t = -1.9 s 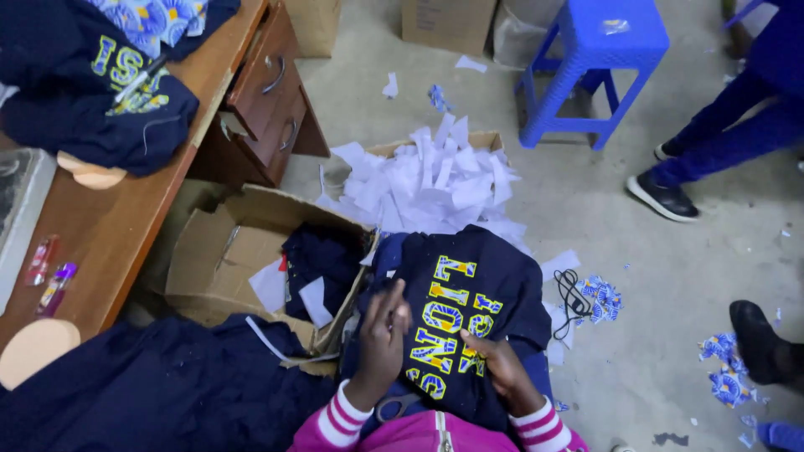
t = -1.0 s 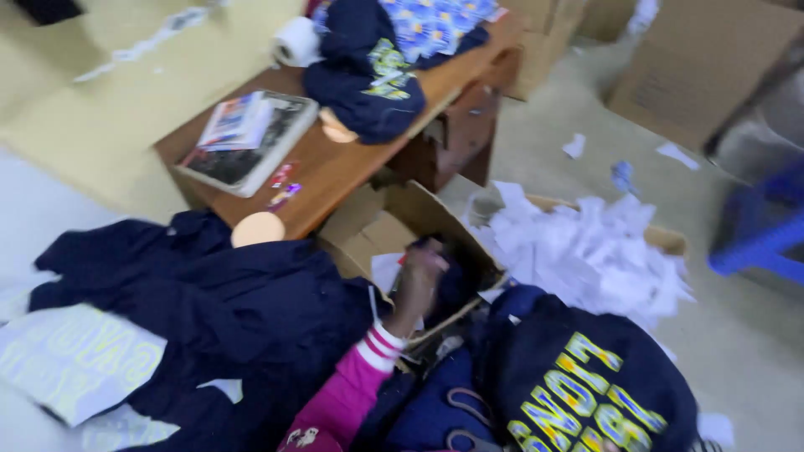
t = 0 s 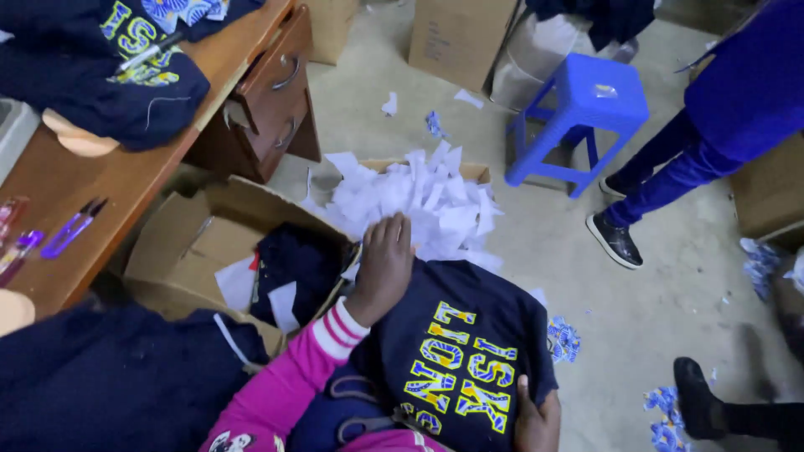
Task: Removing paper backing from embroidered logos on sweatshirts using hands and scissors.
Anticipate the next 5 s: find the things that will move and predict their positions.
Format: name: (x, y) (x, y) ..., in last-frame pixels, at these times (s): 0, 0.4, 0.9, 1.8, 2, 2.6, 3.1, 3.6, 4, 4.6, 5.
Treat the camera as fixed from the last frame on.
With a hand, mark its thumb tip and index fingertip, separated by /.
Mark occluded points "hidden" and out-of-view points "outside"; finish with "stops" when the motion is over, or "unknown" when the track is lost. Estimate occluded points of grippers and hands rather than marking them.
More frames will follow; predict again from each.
navy sweatshirt with ISK LIONS logo: (459, 352) (506, 283) (441, 320) (434, 339) (435, 345) (442, 344) (434, 334) (438, 327) (438, 335) (442, 340) (431, 350)
white paper backing sheet: hidden hidden (444, 338) (395, 337) (414, 326) (507, 309) (471, 365) (487, 345) (456, 326) (436, 322) (434, 334)
left hand: (420, 255)/(414, 238) (493, 347)/(464, 249) (421, 345)/(410, 341) (357, 312)/(378, 295) (390, 293)/(362, 292) (429, 374)/(413, 375) (396, 314)/(390, 295) (398, 363)/(401, 337) (352, 363)/(372, 325) (398, 391)/(386, 353) (401, 302)/(406, 297)
right hand: (524, 370)/(534, 351) (484, 295)/(485, 266) (477, 288)/(474, 290) (415, 372)/(418, 301) (439, 340)/(451, 329) (564, 287)/(562, 307) (510, 357)/(499, 340) (561, 330)/(557, 338) (534, 276)/(546, 299) (456, 324)/(465, 338) (472, 349)/(467, 323)

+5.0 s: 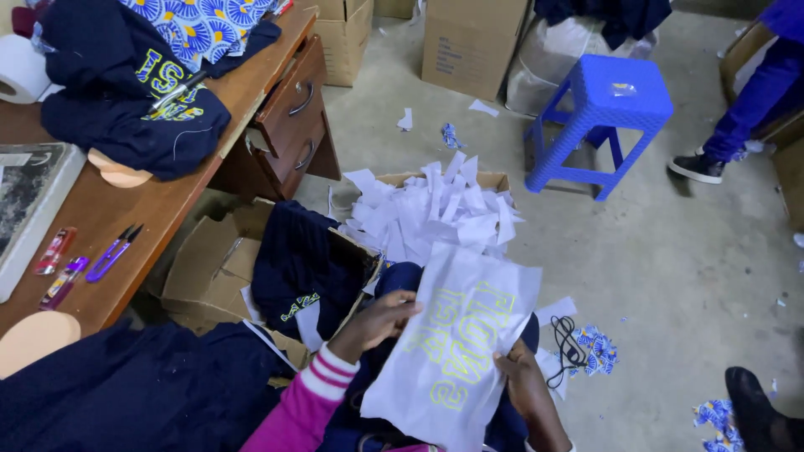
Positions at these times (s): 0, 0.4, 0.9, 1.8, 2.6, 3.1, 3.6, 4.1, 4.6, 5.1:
navy sweatshirt with ISK LIONS logo: (452, 358) (452, 354) (462, 342) (451, 348) (461, 359) (461, 364) (474, 367) (453, 345) (458, 337) (475, 352)
white paper backing sheet: (455, 342) (443, 329) (441, 328) (442, 339) (473, 321) (479, 322) (466, 304) (459, 309) (466, 307) (497, 312)
torn white paper strip: hidden hidden hidden hidden hidden hidden (649, 440) (433, 265) (417, 230) hidden
left hand: (420, 310)/(425, 305) (418, 287)/(409, 293) (414, 277)/(422, 270) (369, 276)/(372, 263) (449, 332)/(450, 316) (467, 359)/(460, 343) (461, 349)/(455, 325) (435, 279)/(444, 272) (415, 219)/(400, 224) (410, 324)/(419, 321)
right hand: (494, 357)/(489, 331) (513, 329)/(503, 334) (493, 316)/(481, 309) (500, 341)/(510, 362) (465, 355)/(473, 336) (468, 370)/(468, 402) outside/(667, 448) (477, 299)/(474, 312) (460, 354)/(458, 344) (459, 363)/(461, 352)

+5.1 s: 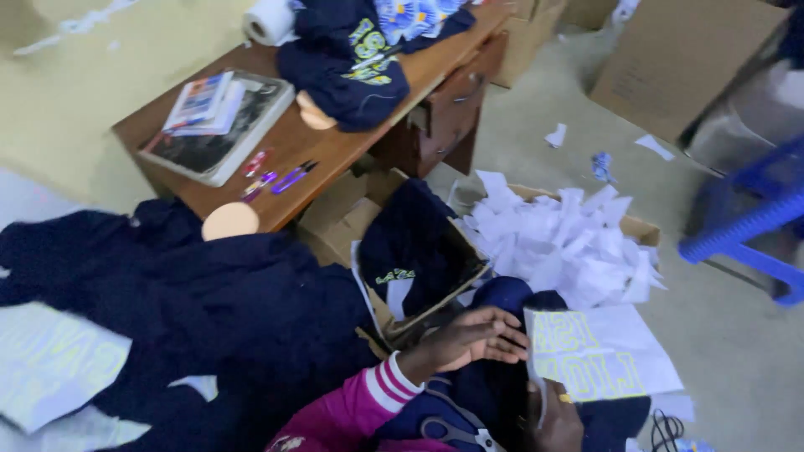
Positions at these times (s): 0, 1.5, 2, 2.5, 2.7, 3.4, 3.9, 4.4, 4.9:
navy sweatshirt with ISK LIONS logo: (553, 383) (513, 370) (510, 357) (508, 351) (505, 350) (508, 343) (513, 342) (513, 349) (515, 364)
large dark-handled scissors: (477, 438) (434, 377) (460, 408) (489, 383) (490, 381) (475, 365) (486, 376) (493, 363) (534, 252)
white paper backing sheet: (593, 354) (588, 326) (578, 329) (574, 341) (570, 342) (575, 344) (586, 352) (582, 358) (573, 343)
left hand: (503, 327)/(510, 328) (411, 432)/(440, 422) (441, 431)/(441, 421) (467, 422)/(460, 409) (470, 416)/(465, 410) (444, 391)/(441, 377) (451, 392)/(450, 392) (473, 385)/(471, 378) (538, 290)/(522, 279)
right hand: (532, 385)/(536, 376) (581, 353)/(573, 350) (567, 361)/(551, 336) (534, 381)/(522, 355) (520, 384)/(505, 366) (550, 367)/(535, 357) (543, 377)/(518, 390) (517, 383)/(512, 373) (516, 395)/(500, 391)

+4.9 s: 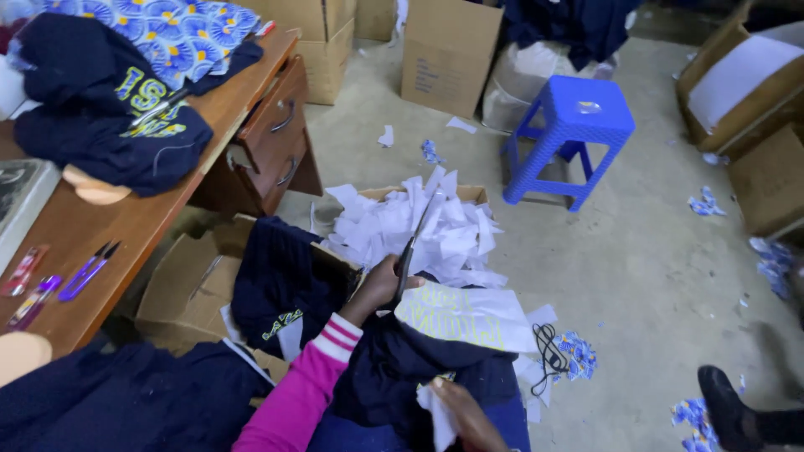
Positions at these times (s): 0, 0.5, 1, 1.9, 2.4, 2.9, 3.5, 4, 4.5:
navy sweatshirt with ISK LIONS logo: (427, 358) (455, 352) (462, 364) (449, 346) (427, 355) (427, 342) (427, 338) (425, 335) (429, 341)
large dark-handled scissors: (408, 251) (368, 329) (381, 262) (356, 283) (388, 279) (405, 400) (419, 378) (421, 372) (412, 369)
white paper backing sheet: (465, 316) (455, 327) (468, 339) (452, 323) (457, 337) (487, 307) (474, 321) (474, 336) (459, 352)
left hand: (422, 283)/(405, 279) (397, 368)/(396, 368) (411, 301)/(411, 289) (385, 330)/(385, 327) (396, 296)/(395, 287) (394, 429)/(386, 435) (402, 425)/(395, 417) (409, 417)/(398, 407) (409, 406)/(406, 406)
right hand: (437, 385)/(424, 389) (473, 375)/(494, 379) (531, 344)/(544, 352) (410, 367)/(413, 342) (420, 364)/(445, 379) (474, 320)/(458, 340) (459, 339)/(447, 348) (452, 364)/(444, 345) (429, 380)/(433, 384)

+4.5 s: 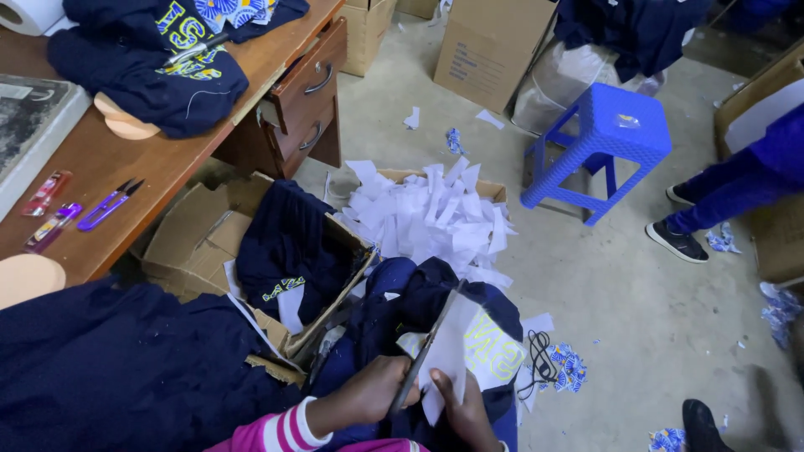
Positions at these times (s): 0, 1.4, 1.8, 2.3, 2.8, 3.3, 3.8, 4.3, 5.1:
navy sweatshirt with ISK LIONS logo: (440, 333) (438, 337) (438, 337) (438, 337) (438, 337) (452, 352) (473, 372) (459, 361) (463, 327)
large dark-handled scissors: (421, 358) hidden (88, 145) (103, 115) (226, 185) (338, 249) (439, 306) (428, 429) hidden
white paper backing sheet: (469, 349) (477, 345) (449, 338) (463, 294) hidden hidden hidden hidden hidden
left hand: (414, 394)/(411, 393) outside (132, 192)/(97, 172) (88, 136)/(81, 160) (128, 201)/(110, 202) (411, 312)/(426, 301) (437, 316)/(427, 304) (385, 430)/(406, 406) (508, 416)/(521, 389)
right hand: (435, 372)/(437, 376) (484, 325)/(480, 330) (455, 323)/(452, 324) (475, 294)/(461, 297) (496, 281)/(507, 283) (518, 360)/(516, 354) (538, 409)/(522, 396) (516, 344)/(492, 346) (501, 342)/(477, 324)

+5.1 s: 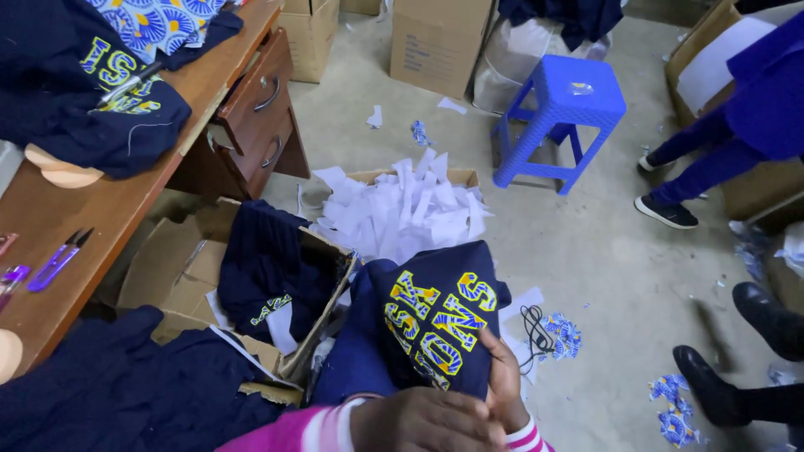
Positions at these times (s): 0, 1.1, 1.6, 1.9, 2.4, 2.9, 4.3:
navy sweatshirt with ISK LIONS logo: (440, 320) (433, 317) (449, 323) (481, 321) (446, 317) (442, 319) (460, 315)
left hand: (490, 402)/(500, 373) (453, 296)/(462, 271) (411, 292)/(411, 267) (378, 264)/(378, 263) (414, 271)/(421, 270) (497, 352)/(505, 345) (426, 357)/(427, 363)
right hand: (482, 328)/(458, 314) (472, 327)/(460, 308) (493, 344)/(483, 315) (537, 336)/(517, 314) (477, 338)/(475, 303) (498, 307)/(455, 303) (514, 297)/(462, 284)

